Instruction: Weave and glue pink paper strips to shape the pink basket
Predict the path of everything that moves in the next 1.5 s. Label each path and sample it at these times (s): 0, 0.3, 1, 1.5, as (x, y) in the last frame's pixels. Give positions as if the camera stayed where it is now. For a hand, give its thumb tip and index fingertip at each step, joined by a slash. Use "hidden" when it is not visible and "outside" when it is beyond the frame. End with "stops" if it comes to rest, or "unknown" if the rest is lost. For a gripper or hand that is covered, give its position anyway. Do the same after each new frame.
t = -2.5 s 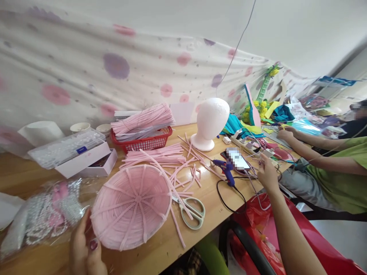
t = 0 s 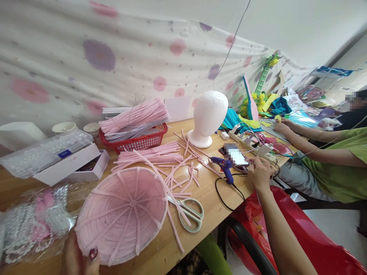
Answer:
right hand: (250, 165)/(247, 162) (251, 165)/(247, 161) (245, 164)/(239, 157) (249, 160)/(247, 157)

